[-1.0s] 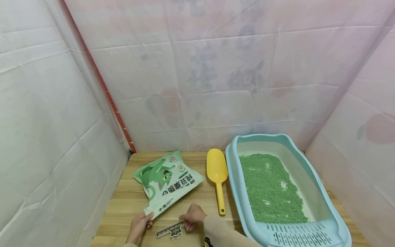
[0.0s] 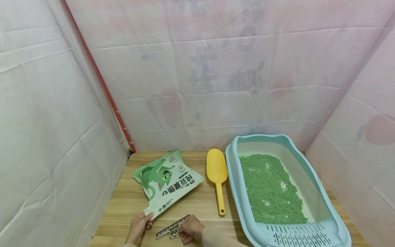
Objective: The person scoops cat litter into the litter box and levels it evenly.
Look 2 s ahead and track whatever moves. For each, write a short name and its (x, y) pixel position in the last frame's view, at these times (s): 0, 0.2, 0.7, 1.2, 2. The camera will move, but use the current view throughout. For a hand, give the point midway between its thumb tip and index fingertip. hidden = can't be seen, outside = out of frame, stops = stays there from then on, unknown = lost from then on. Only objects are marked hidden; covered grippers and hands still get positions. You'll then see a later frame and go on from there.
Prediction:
metal sealing clip: (173, 227) (173, 224) (178, 214) (180, 206) (178, 198)
right hand: (183, 237) (184, 231) (186, 219) (189, 214) (187, 205)

